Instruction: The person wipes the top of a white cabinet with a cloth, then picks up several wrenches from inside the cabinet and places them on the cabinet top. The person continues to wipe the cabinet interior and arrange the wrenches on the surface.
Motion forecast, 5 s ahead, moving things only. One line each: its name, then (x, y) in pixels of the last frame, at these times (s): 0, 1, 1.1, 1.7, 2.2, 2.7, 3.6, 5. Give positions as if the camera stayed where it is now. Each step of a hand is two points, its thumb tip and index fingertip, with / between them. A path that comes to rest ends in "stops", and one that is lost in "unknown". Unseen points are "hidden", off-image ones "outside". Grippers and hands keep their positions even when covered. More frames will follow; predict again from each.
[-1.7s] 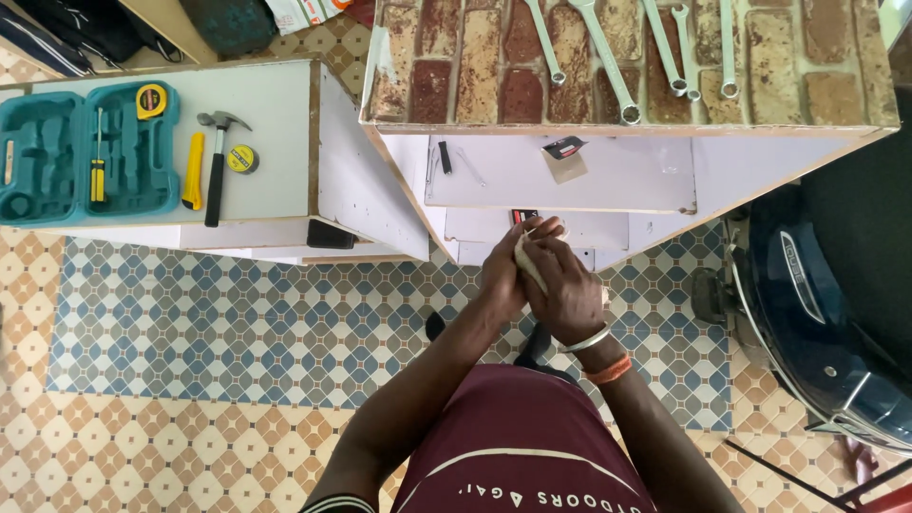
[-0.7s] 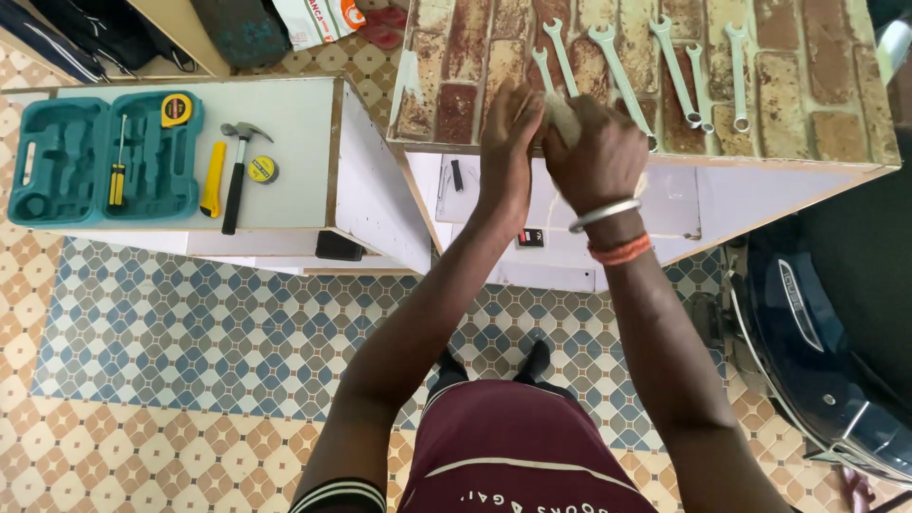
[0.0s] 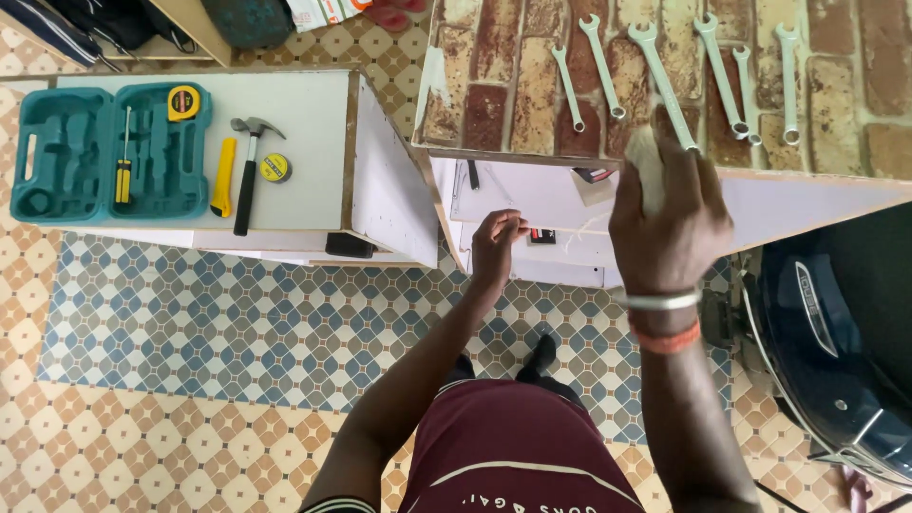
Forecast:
beige cloth: (646, 164) (541, 233) (542, 234) (531, 271) (569, 297) (596, 314) (776, 309) (562, 242)
thin silver wrench: hidden hidden hidden (480, 296) (557, 315) (562, 284) (756, 262) hidden
left hand: (514, 217)/(519, 211) (483, 210)/(483, 202) (485, 209)/(483, 202) (517, 255)/(536, 247) (542, 272)/(566, 270) (545, 263)/(570, 269) (759, 209)/(781, 212) (499, 213)/(496, 206)
right hand: (636, 161)/(657, 146) (493, 212)/(504, 211) (492, 213)/(506, 209) (529, 271)/(539, 260) (558, 296)/(562, 281) (588, 315)/(588, 298) (772, 291)/(781, 276) (553, 233)/(561, 226)

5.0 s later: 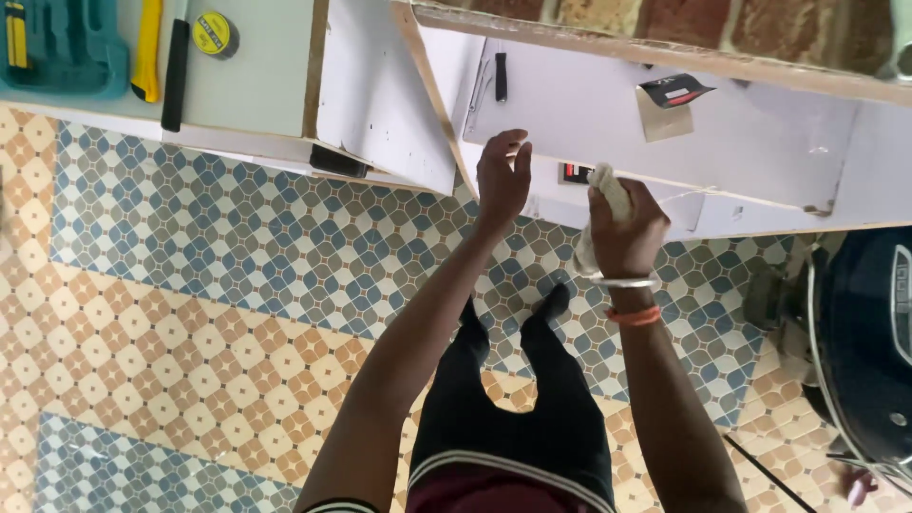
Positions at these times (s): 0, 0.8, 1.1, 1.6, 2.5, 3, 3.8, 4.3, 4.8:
beige cloth: (606, 202) (550, 156) (559, 204) (546, 271) (560, 272) (636, 346) outside (809, 260) (524, 163)
black-handled screwdriver: (502, 74) (527, 132) (543, 226) (528, 257) (575, 280) (610, 297) outside outside outside
left hand: (525, 147)/(521, 135) (518, 149)/(503, 114) (532, 230)/(546, 205) (523, 231)/(542, 215) (532, 225)/(570, 212) (615, 221)/(645, 217) (732, 267)/(748, 264) (651, 239)/(661, 232) (503, 139)/(495, 121)
right hand: (595, 188)/(609, 180) (547, 127)/(559, 125) (578, 183)/(578, 163) (541, 278)/(549, 246) (552, 280)/(569, 255) (610, 346)/(643, 310) outside (819, 224)/(829, 232) (518, 137)/(528, 132)

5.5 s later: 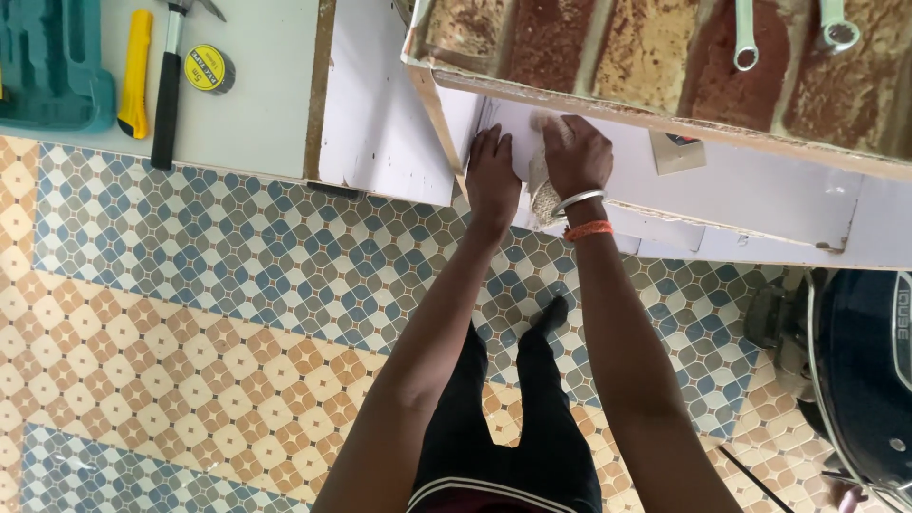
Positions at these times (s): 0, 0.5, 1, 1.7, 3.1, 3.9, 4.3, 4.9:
beige cloth: (542, 178) (546, 158) (545, 166) (608, 280) outside (701, 268) (571, 135) (619, 156)
tiny silver wrench: hidden hidden hidden (574, 237) outside (586, 205) (545, 189) (692, 287)
left hand: (505, 159)/(506, 134) (513, 149)/(511, 125) (515, 148)/(514, 131) (580, 217)/(601, 215) outside (598, 212)/(615, 202) (545, 196)/(563, 189) (692, 258)/(728, 256)
right hand: (546, 123)/(561, 122) (535, 149)/(560, 119) (538, 163)/(562, 131) (612, 291)/(623, 259) outside (681, 255)/(703, 228) (577, 163)/(573, 125) (704, 290)/(717, 277)

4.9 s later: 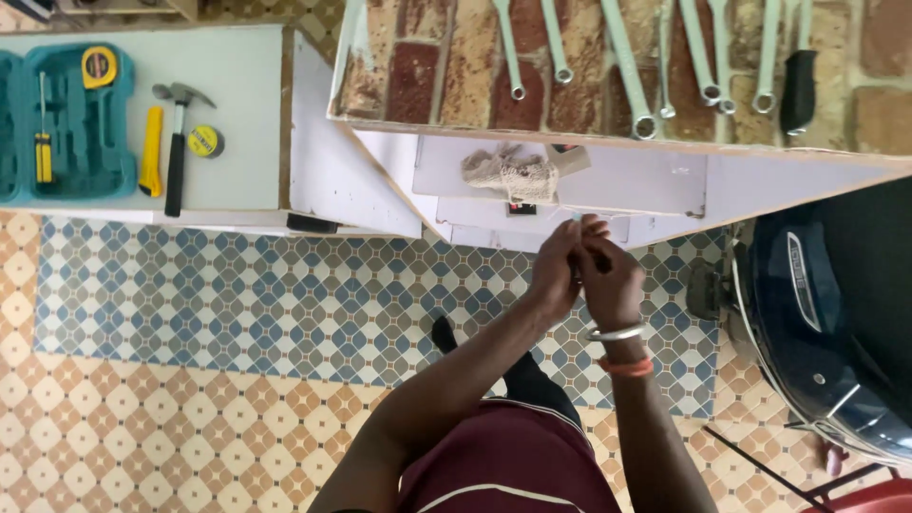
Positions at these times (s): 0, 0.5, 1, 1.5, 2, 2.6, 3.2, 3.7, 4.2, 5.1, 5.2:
beige cloth: (510, 174) (510, 174) (510, 174) (490, 171) (501, 174) (482, 177) (529, 268) (518, 274) (489, 149) (531, 162) (531, 162)
tiny silver wrench: (579, 249) outside (869, 67) stops
tiny silver wrench: hidden hidden hidden hidden hidden (464, 176) (510, 219) (481, 199) (481, 195) (744, 240) (852, 176)
left hand: (569, 226)/(595, 221) (873, 180)/(877, 129) (780, 199)/(792, 161) (461, 181)/(459, 159) (444, 183)/(444, 157) (465, 178)/(463, 166) (496, 206)/(512, 203) (471, 201)/(487, 199) (478, 194)/(487, 190) (694, 215)/(729, 203) (744, 211)/(774, 204)
right hand: (577, 246)/(585, 235) outside (880, 145)/(866, 158) (494, 185)/(506, 153) (483, 190)/(485, 163) (486, 186)/(494, 156) (521, 255)/(530, 235) (500, 261)/(507, 251) (487, 167)/(496, 139) (769, 211)/(793, 188) (857, 167)/(879, 154)

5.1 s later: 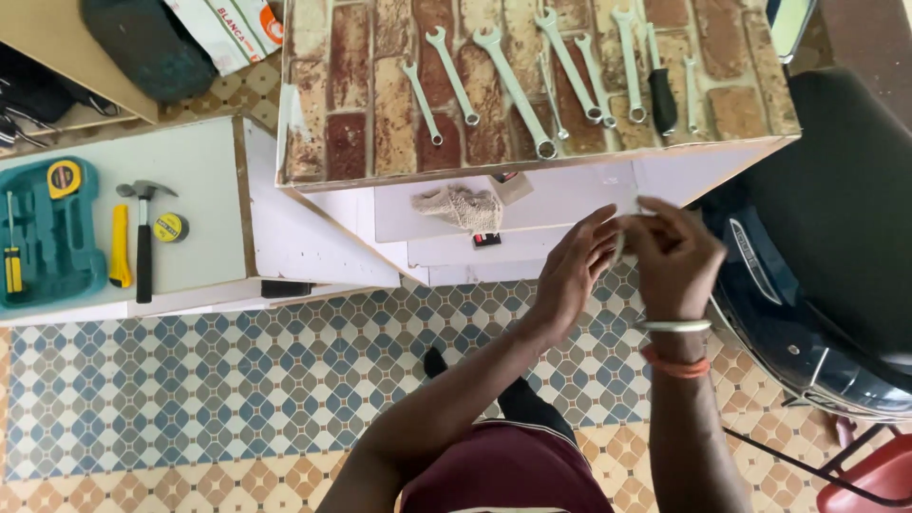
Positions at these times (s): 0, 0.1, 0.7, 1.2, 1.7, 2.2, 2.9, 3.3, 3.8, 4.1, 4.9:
beige cloth: (459, 208) (459, 208) (459, 208) (459, 208) (425, 217) (438, 228) (423, 218) (443, 250) (469, 266) (471, 309) (498, 292)
tiny silver wrench: (620, 245) (681, 185) (709, 89) (724, 115) stops
silver T-handle wrench: hidden hidden hidden hidden hidden hidden (420, 240) (424, 243) (431, 248) (436, 252) (419, 210)
left hand: (582, 232)/(611, 218) (615, 223)/(642, 213) (670, 208)/(682, 184) (648, 240)/(654, 209) (468, 225)/(458, 208) (436, 209)/(433, 213) (420, 231)/(416, 220) (437, 248)/(461, 237) (460, 263)/(480, 256) (438, 253)/(460, 247) (430, 218)/(426, 186)
right hand: (630, 220)/(642, 200) (682, 178)/(693, 166) (742, 115)/(732, 109) (710, 195)/(708, 203) (466, 194)/(473, 199) (444, 178)/(448, 180) (450, 231)/(447, 208) (452, 288)/(459, 261) (474, 287)/(487, 270) (488, 311)/(491, 298) (511, 297)/(511, 282)

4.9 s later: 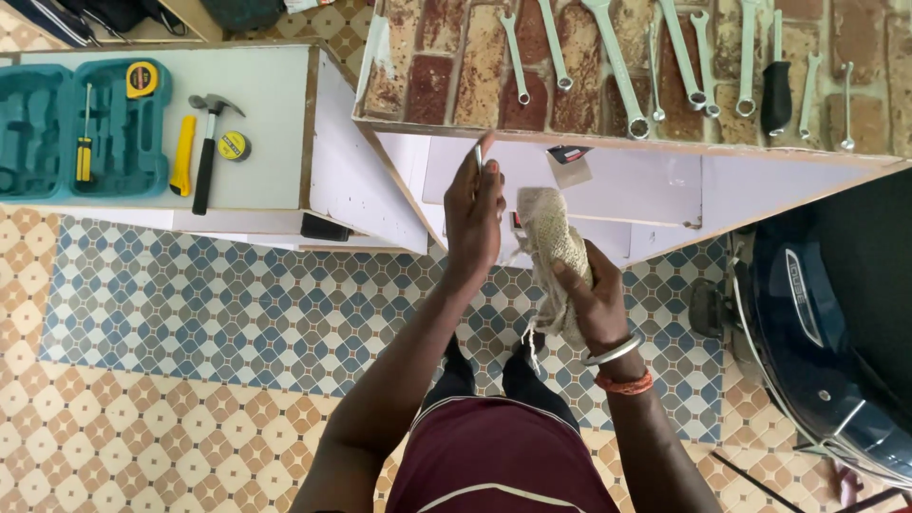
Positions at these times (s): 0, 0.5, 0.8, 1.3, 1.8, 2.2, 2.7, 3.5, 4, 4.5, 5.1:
beige cloth: (551, 254) (509, 201) (502, 182) (472, 171) (477, 189) (481, 178) (488, 183) stops
silver T-handle wrench: (479, 157) (468, 52) (464, 61) (422, 82) stops
clear plastic packet with card label: (569, 165) (569, 165) (569, 165) (569, 165) (569, 165) (569, 165) (569, 165) (575, 190) (582, 185) (580, 197) (578, 197)
left hand: (491, 165)/(491, 131) (453, 78)/(457, 40) (459, 57)/(452, 27) (480, 191)/(470, 175) (464, 178)/(452, 170) (469, 172)/(460, 161) (542, 160)/(533, 160) (550, 174)/(548, 183) (560, 153)/(555, 144) (558, 156)/(553, 149) (558, 161)/(552, 155)
right hand: (558, 267)/(557, 252) (509, 218)/(518, 205) (504, 203)/(514, 198) (478, 202)/(490, 175) (501, 192)/(507, 178) (531, 194)/(535, 183) (656, 147)/(670, 140) (626, 133)/(625, 117) (611, 142)/(619, 128) (615, 160)/(622, 147) (623, 151)/(628, 140)

